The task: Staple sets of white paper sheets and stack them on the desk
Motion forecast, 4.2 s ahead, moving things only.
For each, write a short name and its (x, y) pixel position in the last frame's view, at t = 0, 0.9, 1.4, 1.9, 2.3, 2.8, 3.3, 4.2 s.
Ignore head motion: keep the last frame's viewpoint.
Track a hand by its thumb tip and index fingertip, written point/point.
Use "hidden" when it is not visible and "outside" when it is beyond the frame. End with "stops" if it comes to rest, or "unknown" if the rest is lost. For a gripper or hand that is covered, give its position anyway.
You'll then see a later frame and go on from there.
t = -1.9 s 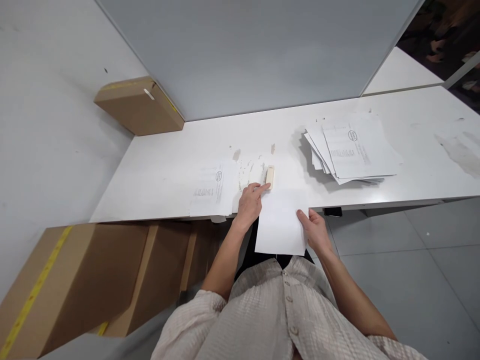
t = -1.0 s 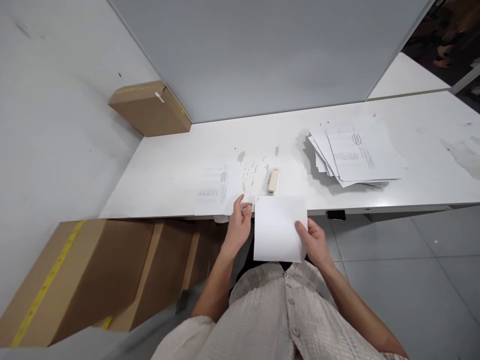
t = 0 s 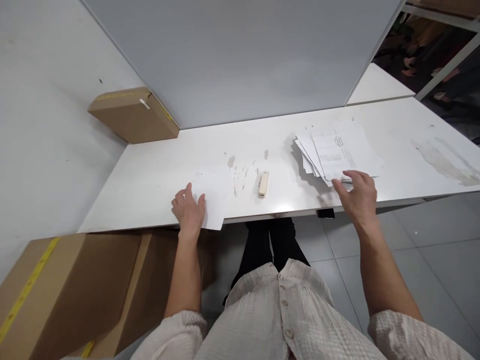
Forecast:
set of white paper sheets: (344, 155) (345, 153) (342, 152) (333, 148) (276, 216) (280, 217) (279, 212) (278, 186)
left hand: (203, 196)/(190, 185) (229, 210)/(222, 197) (240, 214)/(235, 199) (268, 220)/(269, 208) (251, 205)/(257, 200) (259, 212)/(259, 213) (254, 209)/(258, 212) (251, 205)/(249, 200)
right hand: (334, 181)/(341, 174) (335, 174)/(331, 171) (337, 176)/(332, 181) (340, 177)/(335, 177) (316, 222)/(312, 224) (299, 215)/(297, 210) (299, 204)/(301, 200) (297, 188)/(298, 184)

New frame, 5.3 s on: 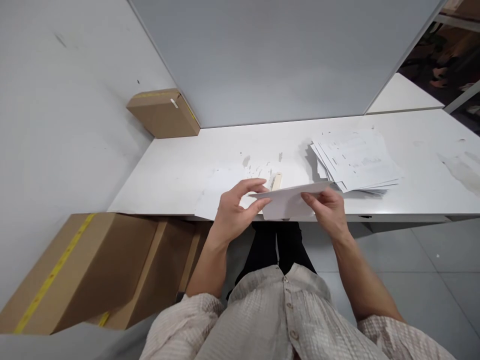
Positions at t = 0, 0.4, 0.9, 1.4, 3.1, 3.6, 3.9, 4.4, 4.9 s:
set of white paper sheets: (288, 200) (287, 192) (292, 230) (294, 226) hidden (221, 189) stops
set of white paper sheets: (361, 160) (361, 160) (361, 160) (361, 160) (361, 160) (361, 160) (361, 160) (352, 155) (282, 211)
left hand: (267, 200)/(267, 182) (264, 190)/(268, 190) (272, 210)/(270, 220) (268, 198)/(275, 188) unknown
right hand: (304, 196)/(303, 191) (303, 193)/(302, 188) (304, 220)/(302, 218) (304, 215)/(303, 214) (292, 221)/(289, 219) (329, 207)/(328, 205) (345, 183)/(355, 174) (367, 175)/(359, 172) (314, 226)/(308, 227)

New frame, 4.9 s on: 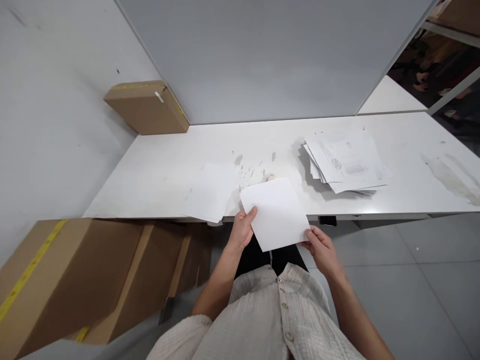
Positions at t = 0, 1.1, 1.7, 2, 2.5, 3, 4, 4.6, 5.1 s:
set of white paper sheets: (275, 214) (286, 221) (273, 227) (293, 193) (279, 197) (276, 219) (284, 233) (283, 233) (275, 234)
left hand: (257, 207)/(261, 204) (260, 220)/(257, 220) (264, 226)/(266, 218) (245, 212)/(235, 186) (250, 195)/(254, 195) (249, 199)/(250, 195) (260, 202)/(264, 190) (258, 206)/(268, 194) (252, 226)/(252, 220)
right hand: (307, 228)/(301, 229) (299, 229)/(300, 236) (285, 223)/(279, 218) (307, 199)/(307, 191) (296, 199)/(294, 191) (293, 217)/(289, 210) (297, 224)/(296, 222) (296, 223)/(294, 221) (291, 230)/(287, 223)

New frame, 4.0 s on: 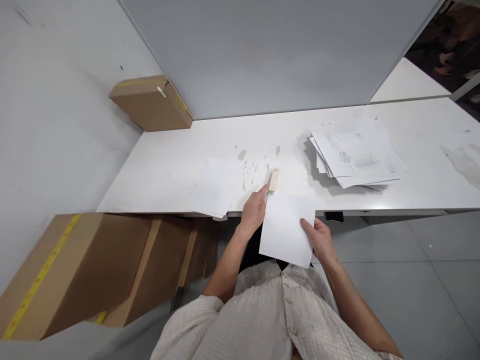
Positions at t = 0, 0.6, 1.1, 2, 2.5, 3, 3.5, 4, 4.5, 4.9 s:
set of white paper sheets: (288, 229) (287, 229) (278, 231) (221, 182) (209, 185) stops
set of white paper sheets: (359, 153) (359, 153) (359, 153) (359, 153) (362, 152) (352, 150) (343, 150) (276, 211) (284, 186) (282, 210)
left hand: (264, 198)/(268, 185) (262, 201)/(272, 189) (255, 222)/(256, 216) (235, 196)/(231, 182) (239, 194)/(234, 182) (252, 202)/(253, 192) (261, 205)/(264, 199) (261, 208)/(264, 203) (262, 199)/(261, 186) (262, 194)/(268, 191)
right hand: (302, 220)/(300, 218) (300, 219)/(299, 217) (295, 226)/(291, 219) (310, 221)/(308, 218) (332, 175)/(339, 166) (373, 156)/(368, 157) (362, 177)/(364, 175) (305, 235)/(301, 228) (306, 194)/(307, 191) (297, 194)/(296, 193)

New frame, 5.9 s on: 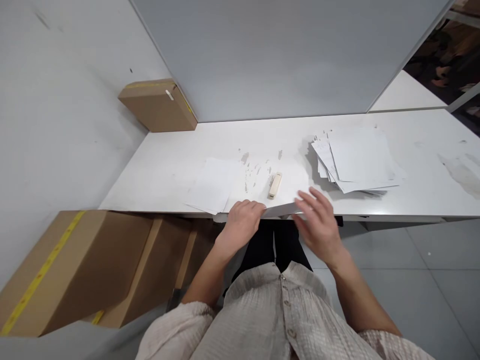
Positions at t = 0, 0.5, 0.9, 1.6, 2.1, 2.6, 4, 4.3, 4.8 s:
cream stapler: (275, 185) (275, 185) (275, 185) (275, 185) (276, 184) hidden (276, 164) stops
set of white paper sheets: (279, 210) (278, 200) (274, 199) (294, 201) (273, 229) (259, 164) (283, 214) (290, 208) (291, 200)
left hand: (262, 213)/(265, 215) (255, 197)/(258, 196) (258, 198)/(261, 198) (269, 200)/(268, 192) (248, 217)/(250, 217) (237, 172)/(238, 174) (268, 202)/(259, 213) (272, 197)/(265, 208) (273, 191)/(269, 201)
right hand: (299, 214)/(295, 202) (311, 192)/(302, 195) (297, 190)/(296, 195) (305, 204)/(305, 199) (277, 198)/(277, 185) (291, 162)/(283, 156) (297, 206)/(297, 207) (302, 197)/(303, 200) (304, 191)/(304, 194)

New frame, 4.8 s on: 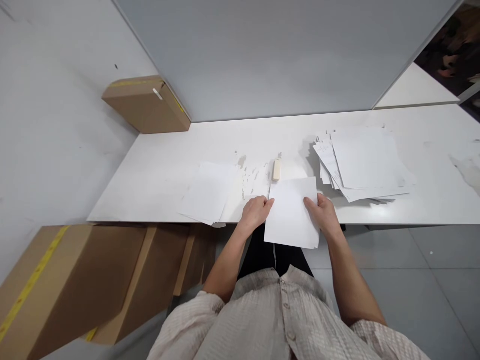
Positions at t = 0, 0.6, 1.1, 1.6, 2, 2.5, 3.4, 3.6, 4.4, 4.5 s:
set of white paper sheets: (293, 212) (293, 211) (298, 221) (226, 198) (206, 194) stops
printed white paper sheet: (367, 161) (367, 161) (367, 161) (367, 161) (367, 161) (365, 158) (288, 199) (281, 201) (273, 218) (257, 224)
printed white paper sheet: hidden hidden hidden hidden hidden hidden (375, 165) (377, 162) (299, 191) (286, 213)
left hand: (273, 199)/(268, 209) (265, 190)/(274, 178) (263, 193)/(263, 182) (211, 192)/(207, 199) (204, 181)/(196, 175) (267, 191)/(271, 184) (264, 189)/(265, 186) (262, 191)/(260, 183) (265, 208)/(263, 195) (262, 210)/(263, 202)
right hand: (306, 199)/(306, 201) (306, 197)/(308, 202) (308, 203)/(307, 205) (280, 208)/(278, 205) (309, 208)/(307, 208) (346, 177)/(347, 181) (321, 200)/(316, 209) (337, 170)/(349, 163) (323, 204)/(323, 215) (310, 215)/(312, 226)

